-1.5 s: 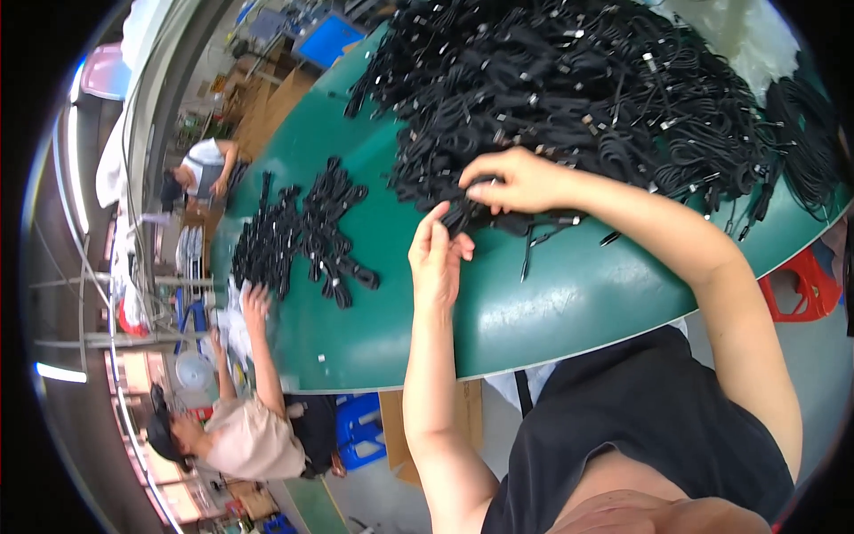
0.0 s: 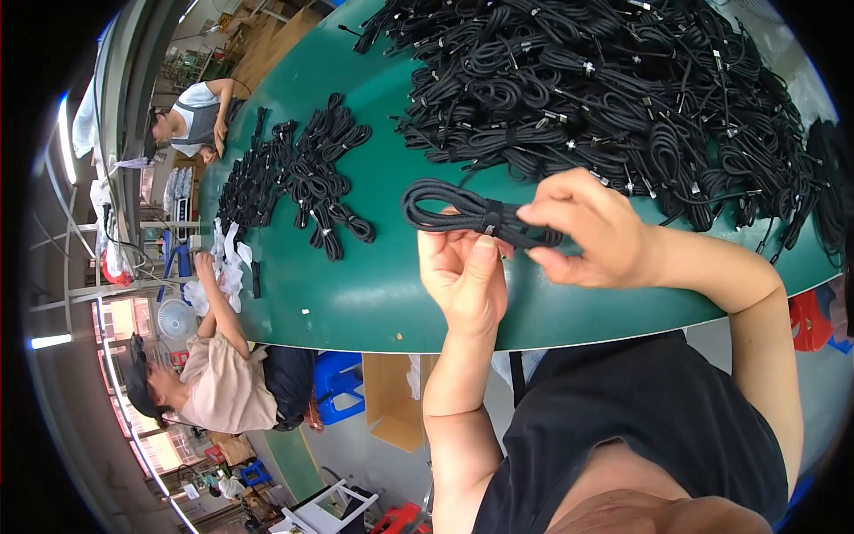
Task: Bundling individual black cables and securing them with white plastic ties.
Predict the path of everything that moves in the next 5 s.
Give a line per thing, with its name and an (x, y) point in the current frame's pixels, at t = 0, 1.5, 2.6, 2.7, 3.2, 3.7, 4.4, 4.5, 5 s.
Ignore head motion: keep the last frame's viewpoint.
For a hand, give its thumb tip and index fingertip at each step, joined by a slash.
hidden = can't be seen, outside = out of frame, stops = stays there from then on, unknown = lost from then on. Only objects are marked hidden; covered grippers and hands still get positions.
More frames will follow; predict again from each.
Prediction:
coiled black cable: (487, 218) (525, 179) (559, 171) (556, 171) (549, 173) (524, 168) (494, 187) (499, 184) (514, 187)
left hand: (484, 242)/(457, 206) (543, 205)/(546, 153) (523, 230)/(543, 154) (516, 242)/(532, 153) (483, 265)/(518, 167) (466, 208)/(487, 157) (503, 209)/(484, 159) (512, 205)/(491, 164) (521, 209)/(507, 167)
right hand: (541, 249)/(531, 213) (565, 204)/(574, 196) (569, 135)/(576, 95) (570, 130)/(582, 92) (571, 135)/(566, 106) (569, 152)/(562, 92) (568, 199)/(565, 182) (569, 208)/(569, 193) (578, 211)/(583, 199)

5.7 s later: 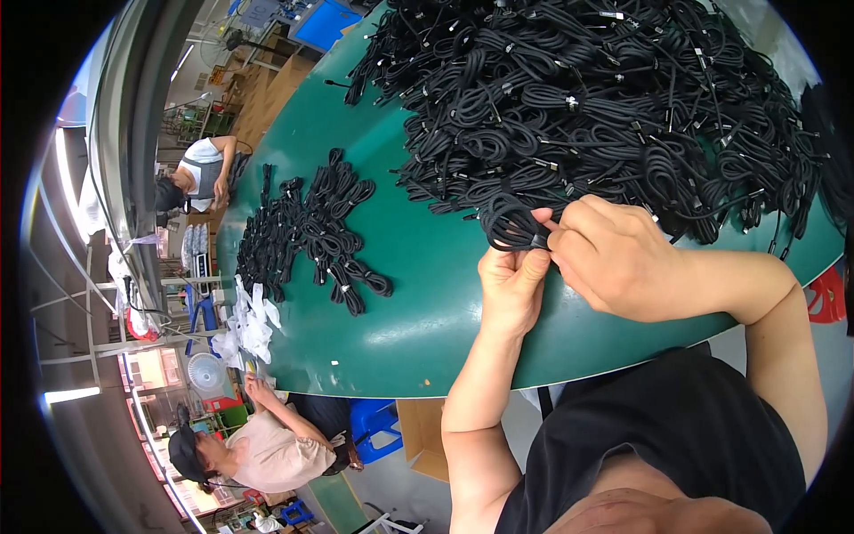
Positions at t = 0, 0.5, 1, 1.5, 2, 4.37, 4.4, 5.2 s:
coiled black cable: (528, 230) (554, 251) (544, 265) (558, 230) (568, 225) hidden hidden hidden
coiled black cable: hidden hidden hidden hidden hidden (440, 185) (445, 172) (456, 162)
left hand: (543, 256)/(538, 215) (554, 273)/(572, 229) (535, 289)/(555, 256) (549, 296)/(556, 225) (537, 275)/(564, 231) (412, 202)/(330, 189) (414, 200)/(321, 188) (435, 179)/(457, 136)
right hand: (571, 264)/(575, 251) (542, 223)/(514, 194) (513, 226)/(494, 191) (527, 92)/(511, 142) (535, 75)/(524, 137) (512, 216)/(508, 193) (514, 200)/(510, 182) (545, 199)/(550, 185)

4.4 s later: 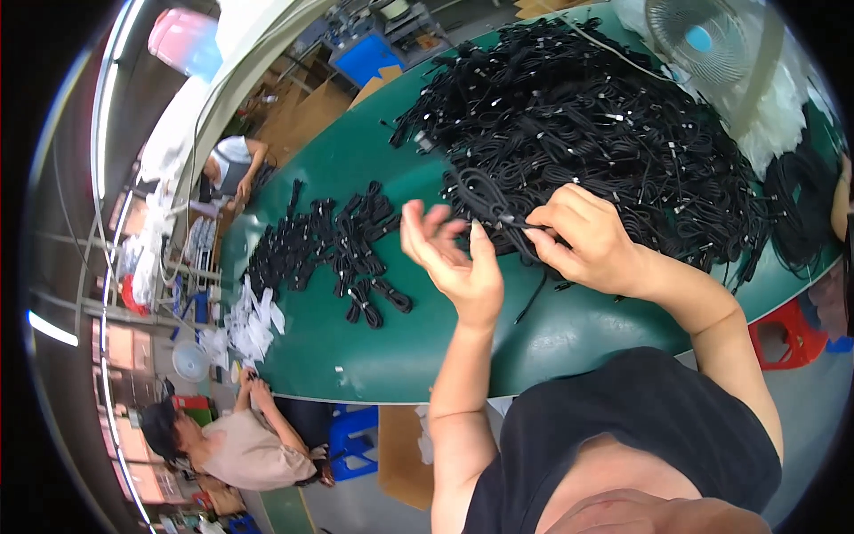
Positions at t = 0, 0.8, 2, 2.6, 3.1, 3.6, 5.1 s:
coiled black cable: (502, 214) (507, 209) (501, 215) (507, 226) (519, 215) (556, 219) (555, 210)
left hand: (473, 229)/(414, 207) (494, 217)/(507, 193) (451, 267)/(462, 191) (522, 243)/(513, 214) (520, 228)/(532, 202) (527, 227)/(558, 210) (527, 227)/(526, 197)
right hand: (539, 236)/(540, 225) (556, 239)/(561, 230) (586, 214)/(576, 199) (547, 261)/(534, 240) (552, 241)/(553, 218) (569, 176)/(565, 160) (573, 163)/(571, 154)

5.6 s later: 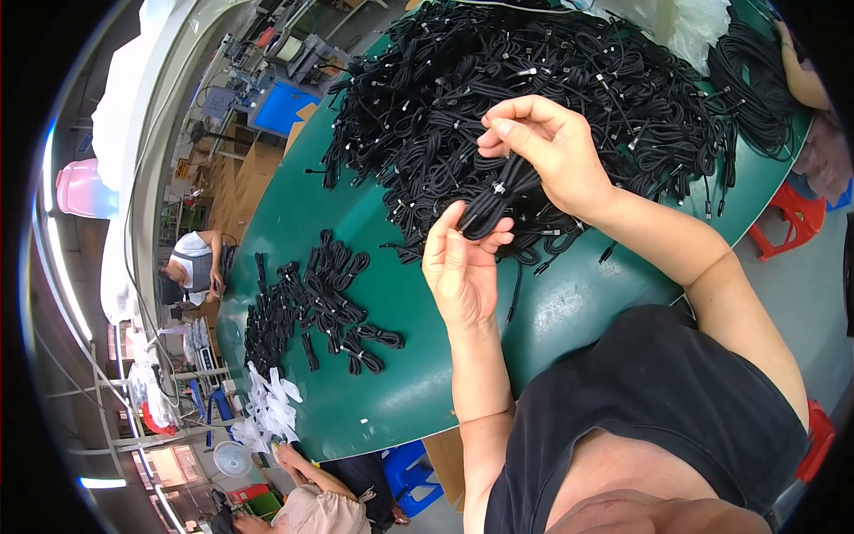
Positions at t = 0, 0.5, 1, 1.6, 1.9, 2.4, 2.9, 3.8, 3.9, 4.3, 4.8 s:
coiled black cable: (498, 191) (495, 188) (529, 189) (463, 211) hidden hidden hidden hidden hidden hidden hidden
coiled black cable: hidden hidden hidden hidden hidden (428, 222) (433, 228) (465, 214) (459, 218) (482, 212) (477, 215)
left hand: (446, 232)/(455, 203) (464, 223)/(463, 207) (512, 224)/(509, 201) (464, 225)/(496, 223) (325, 293)/(334, 255) (393, 234)/(411, 205) (419, 229)/(432, 219) (467, 226)/(452, 205) (456, 229)/(449, 205) (494, 230)/(467, 189) (498, 241)/(460, 206)
right hand: (500, 126)/(490, 119) (509, 101)/(490, 106) (516, 90)/(488, 95) (450, 118)/(446, 135) (441, 185)/(471, 174) (525, 265)/(518, 257) (513, 236)/(513, 221) (494, 231)/(497, 221) (491, 224)/(488, 211) (494, 161)/(493, 148) (501, 150)/(493, 134)

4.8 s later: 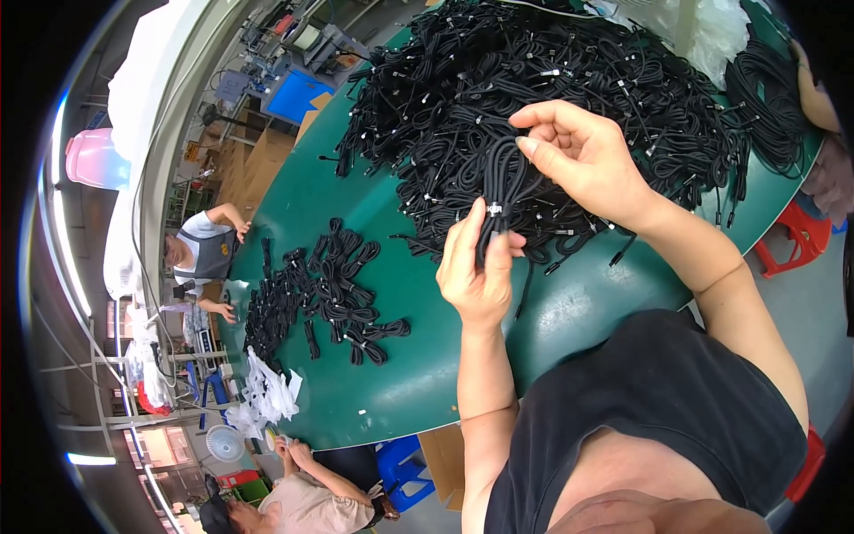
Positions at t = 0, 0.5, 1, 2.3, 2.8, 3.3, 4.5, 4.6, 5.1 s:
coiled black cable: (496, 208) (479, 207) (476, 228) (501, 220) (483, 225) (501, 213) (310, 227) stops
coiled black cable: hidden hidden hidden hidden hidden hidden (471, 219) (491, 247) (454, 216)
left hand: (515, 236)/(480, 199) (471, 232)/(469, 184) (486, 245)/(483, 203) (507, 234)/(502, 197) (474, 235)/(475, 193) (452, 226)/(453, 197) (424, 235)/(406, 207) (465, 238)/(466, 200) (439, 227)/(447, 197)
right hand: (525, 145)/(517, 130) (521, 215)/(513, 191) (525, 247)/(527, 230) (529, 233)/(537, 222) (534, 211)/(528, 169) (545, 220)/(529, 188) (513, 186)/(495, 174) (508, 209)/(486, 200) (510, 254)/(509, 228)

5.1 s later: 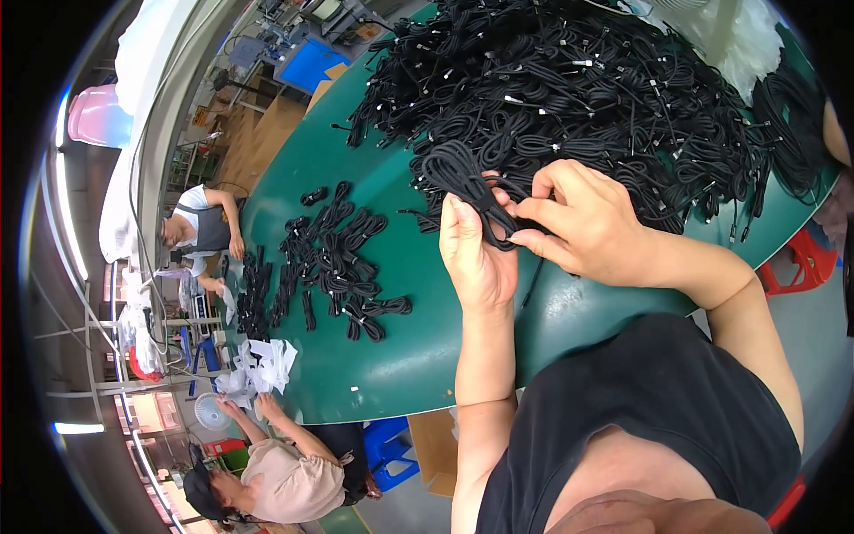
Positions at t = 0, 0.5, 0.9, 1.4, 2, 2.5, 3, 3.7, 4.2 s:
coiled black cable: (475, 194) (490, 187) (478, 193) (496, 187) (568, 209) (540, 216) (514, 210) (507, 199) (502, 198)
left hand: (459, 204)/(469, 173) (486, 205)/(484, 179) (471, 207)/(475, 187) (489, 212)/(494, 190) (566, 218)/(558, 192) (497, 210)/(544, 195) (499, 219)/(502, 170) (507, 208)/(504, 182) (495, 205)/(493, 180)
right hand: (530, 239)/(532, 213) (527, 238)/(534, 227) (530, 232)/(534, 214) (524, 221)/(532, 205) (512, 116)/(500, 129) (571, 367)/(546, 318) (566, 213)/(570, 201) (561, 213)/(573, 208) (572, 207)/(565, 192)

